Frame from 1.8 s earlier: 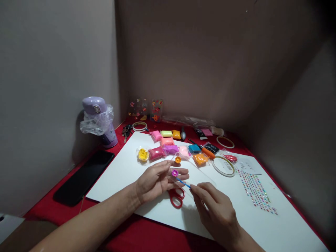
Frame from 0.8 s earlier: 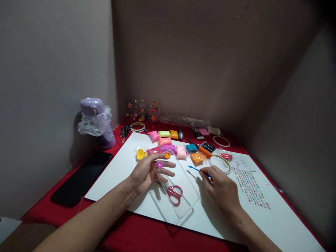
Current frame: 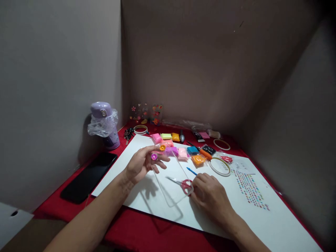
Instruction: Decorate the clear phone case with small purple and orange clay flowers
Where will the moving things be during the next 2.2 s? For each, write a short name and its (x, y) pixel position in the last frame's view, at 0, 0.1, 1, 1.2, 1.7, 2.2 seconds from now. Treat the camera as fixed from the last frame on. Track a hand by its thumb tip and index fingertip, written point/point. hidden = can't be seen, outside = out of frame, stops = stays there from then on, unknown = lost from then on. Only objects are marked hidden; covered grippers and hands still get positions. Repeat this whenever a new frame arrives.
clear phone case with clay flowers: (171, 174) (174, 178) (180, 195) stops
blue sculpting tool: (195, 174) (195, 174) (195, 174) (195, 174) (195, 174) (202, 174)
red-handled scissors: (182, 184) (189, 180) (195, 178) stops
left hand: (157, 148)/(164, 149) (160, 150)/(166, 154) (172, 163)/(175, 160) (171, 168)/(175, 165) (169, 169)/(173, 169) (170, 168)/(172, 170)
right hand: (193, 187)/(195, 190) (199, 183)/(200, 187) (204, 181)/(205, 185) (203, 181)/(205, 185) (205, 182)/(203, 186) (212, 179)/(207, 179)

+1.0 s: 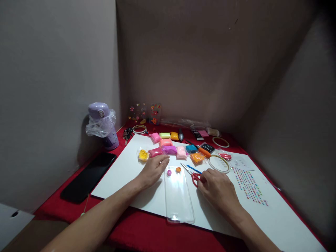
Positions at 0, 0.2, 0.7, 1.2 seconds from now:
left hand: (170, 161)/(173, 158) (169, 166)/(173, 164) (168, 167)/(171, 168) (168, 167)/(171, 168)
right hand: (202, 178)/(204, 183) (201, 178)/(203, 182) (204, 180)/(202, 183) (211, 177)/(205, 176)

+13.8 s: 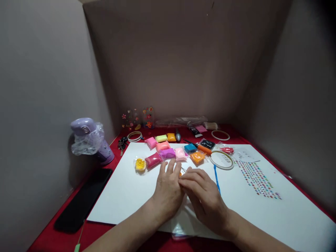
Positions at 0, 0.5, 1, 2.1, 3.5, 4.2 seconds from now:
left hand: (185, 177)/(189, 170) (178, 169)/(180, 165) (189, 186)/(196, 186) (182, 178)/(185, 180) (185, 182)/(186, 185) (196, 189)/(195, 188)
right hand: (188, 187)/(179, 187) (195, 176)/(198, 179) (193, 174)/(197, 187) (198, 184)/(193, 180) (194, 186)/(188, 180) (191, 184)/(193, 191)

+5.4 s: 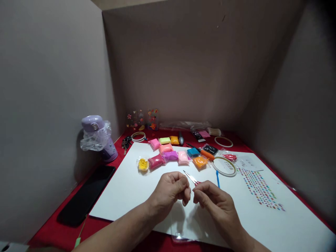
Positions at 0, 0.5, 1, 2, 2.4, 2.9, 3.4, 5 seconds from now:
left hand: (190, 175)/(187, 187) (186, 168)/(179, 179) (194, 171)/(189, 184) (215, 155)/(210, 156) (161, 147)/(159, 153) (145, 150)/(146, 147) (142, 158)/(145, 154) (146, 164)/(149, 158)
right hand: (196, 191)/(195, 199) (196, 205)/(193, 207) (196, 215)/(190, 219) (199, 228)/(191, 228) (197, 222)/(190, 224) (196, 218)/(189, 220) (196, 219)/(188, 222) (196, 219)/(189, 223)

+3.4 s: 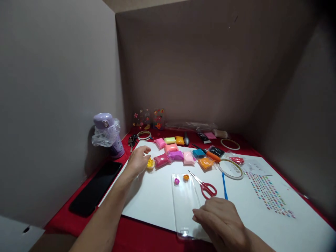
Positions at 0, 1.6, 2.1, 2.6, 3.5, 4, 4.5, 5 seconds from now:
left hand: (149, 156)/(151, 152) (152, 162)/(155, 156) (150, 158)/(153, 152) unknown

